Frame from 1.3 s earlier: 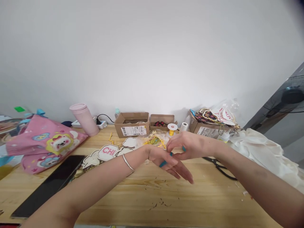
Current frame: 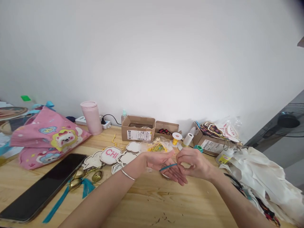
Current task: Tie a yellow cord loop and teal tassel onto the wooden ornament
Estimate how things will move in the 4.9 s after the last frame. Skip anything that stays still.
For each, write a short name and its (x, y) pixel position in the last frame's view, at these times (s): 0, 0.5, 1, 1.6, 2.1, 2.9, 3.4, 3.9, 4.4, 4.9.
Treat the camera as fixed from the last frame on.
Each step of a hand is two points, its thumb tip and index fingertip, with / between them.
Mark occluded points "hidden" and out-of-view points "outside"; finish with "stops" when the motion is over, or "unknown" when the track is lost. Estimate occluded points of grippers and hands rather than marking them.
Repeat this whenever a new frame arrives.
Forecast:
teal thread cone: (199, 149) (199, 149) (199, 149) (199, 149) (197, 156) (217, 151) stops
looped bundle of teal thread: (168, 167) (176, 168) (183, 170) (181, 168) (169, 174) (166, 165) (166, 164) (166, 167) (167, 165) (178, 165)
left hand: (178, 153)/(186, 185) (191, 188)/(191, 203) (177, 152)/(184, 154) (184, 164)/(178, 173) (180, 163)/(179, 169) (172, 153)/(172, 156) (172, 154)/(170, 159) (173, 157)/(169, 165) (171, 155)/(170, 164) (185, 156)/(184, 160)
right hand: (180, 162)/(179, 167) (189, 187)/(189, 193) (189, 164)/(188, 169) (186, 166)/(183, 168) (195, 153)/(194, 150) (215, 150)/(220, 149) (198, 155)/(197, 155) (197, 157)/(196, 159) (191, 148)/(190, 148) (188, 156)/(187, 154)

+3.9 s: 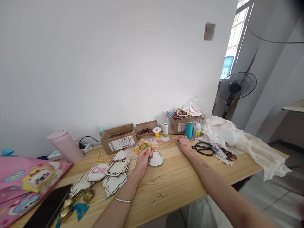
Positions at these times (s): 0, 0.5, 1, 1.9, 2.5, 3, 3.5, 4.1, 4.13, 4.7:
looped bundle of teal thread: (149, 158) (150, 157) (158, 153) (160, 154) (157, 154) (158, 153) (159, 153) (158, 150) stops
short thin yellow cord: hidden (166, 140) (163, 141) (162, 139) (161, 147) stops
left hand: (152, 148)/(152, 157) (151, 147)/(153, 156) (161, 143)/(164, 148) (161, 146)/(163, 150) (158, 144)/(161, 147) (158, 145)/(161, 145) (160, 146)/(162, 146) (160, 146)/(158, 143) stops
right hand: (177, 141)/(177, 143) (167, 135)/(166, 136) (165, 142)/(165, 142) (166, 138)/(162, 140) (162, 147)/(162, 149) (163, 144)/(163, 144) (164, 143)/(163, 145) (162, 147)/(161, 150) stops

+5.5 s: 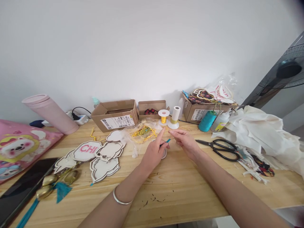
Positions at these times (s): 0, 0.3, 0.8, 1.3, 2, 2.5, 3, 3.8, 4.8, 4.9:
looped bundle of teal thread: (164, 144) (165, 144) (165, 144) (165, 151) (160, 158) (157, 156) stops
short thin yellow cord: (168, 133) (168, 135) (172, 135) (170, 136) (171, 137) (167, 137) (169, 138) (165, 139) stops
left hand: (167, 143)/(166, 127) (168, 145)/(167, 129) (168, 144)/(173, 142) (172, 139)/(174, 140) (171, 141)/(171, 148) (166, 138)/(168, 140) (167, 140)/(169, 140) (165, 138)/(165, 134) (166, 139)/(164, 134) (166, 139)/(163, 136)
right hand: (170, 131)/(168, 132) (171, 131)/(168, 131) (175, 128)/(173, 128) (171, 132)/(169, 135) (170, 130)/(169, 131) (167, 136)/(164, 134) (170, 132)/(169, 129) (167, 142)/(164, 143) (167, 139)/(166, 140) (166, 138)/(166, 140)

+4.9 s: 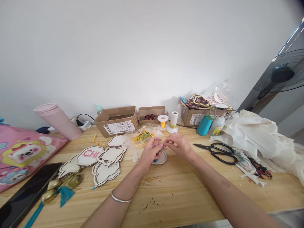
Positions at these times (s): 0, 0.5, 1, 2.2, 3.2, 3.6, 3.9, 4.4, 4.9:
looped bundle of teal thread: (156, 159) (155, 157) (157, 155) (157, 146) (162, 156) hidden hidden hidden (153, 147)
short thin yellow cord: (164, 142) (164, 142) (163, 143) (160, 145) (168, 143) (171, 144) (171, 144) (172, 141) (157, 145)
left hand: (165, 143)/(162, 140) (165, 142)/(166, 142) (164, 141)/(164, 144) (155, 135)/(154, 137) (168, 144)/(170, 146) (170, 145)/(173, 147) (168, 145)/(173, 147) (169, 145)/(172, 147) (155, 136)/(159, 136)
right hand: (165, 142)/(165, 145) (165, 142)/(164, 144) (163, 144)/(163, 133) (164, 151)/(161, 151) (166, 138)/(167, 141) (168, 137)/(168, 138) (169, 135)/(170, 137) (171, 134)/(171, 137) (160, 147)/(155, 142)

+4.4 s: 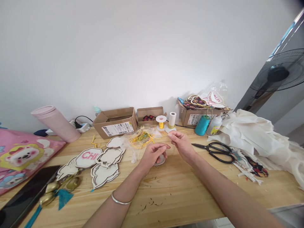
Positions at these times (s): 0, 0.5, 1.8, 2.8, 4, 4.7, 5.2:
looped bundle of teal thread: hidden (152, 147) (155, 152) (157, 156) (162, 160) (160, 156) (160, 158)
short thin yellow cord: (170, 142) (155, 145) (163, 142) (166, 142) (168, 145) stops
left hand: (167, 146)/(170, 148) (154, 137)/(157, 137) (162, 143)/(162, 138) (166, 147)/(166, 146) (170, 153)/(171, 154) (165, 147)/(167, 146) (167, 149)/(167, 148)
right hand: (168, 135)/(169, 138) (158, 148)/(153, 143) (164, 139)/(163, 140) (168, 136)/(170, 140) (164, 139)/(162, 136) (166, 144)/(164, 146) (165, 142)/(166, 143)

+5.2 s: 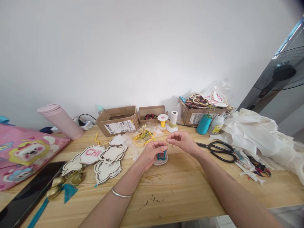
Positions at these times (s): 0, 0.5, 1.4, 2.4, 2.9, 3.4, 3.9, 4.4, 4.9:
looped bundle of teal thread: (161, 156) (159, 147) (162, 149) (157, 144) (157, 145) (156, 145) (155, 147) (161, 158) (158, 155)
short thin yellow cord: (169, 144) (168, 140) (163, 141) (162, 145) (161, 146) (160, 147) (162, 140) (163, 144) (168, 139)
left hand: (168, 147)/(168, 147) (158, 138)/(158, 137) (162, 141)/(162, 140) (156, 136)/(156, 136) (156, 136)/(157, 136) (157, 136)/(157, 135) (156, 136)/(155, 136) (166, 146)/(162, 136) (168, 144)/(168, 141)
right hand: (167, 140)/(167, 141) (168, 137)/(170, 141) (163, 143)/(160, 143) (164, 146)/(160, 145) (162, 146)/(163, 149) (163, 151)/(162, 152) (168, 140)/(170, 142) (163, 143)/(163, 145) (168, 134)/(170, 136)

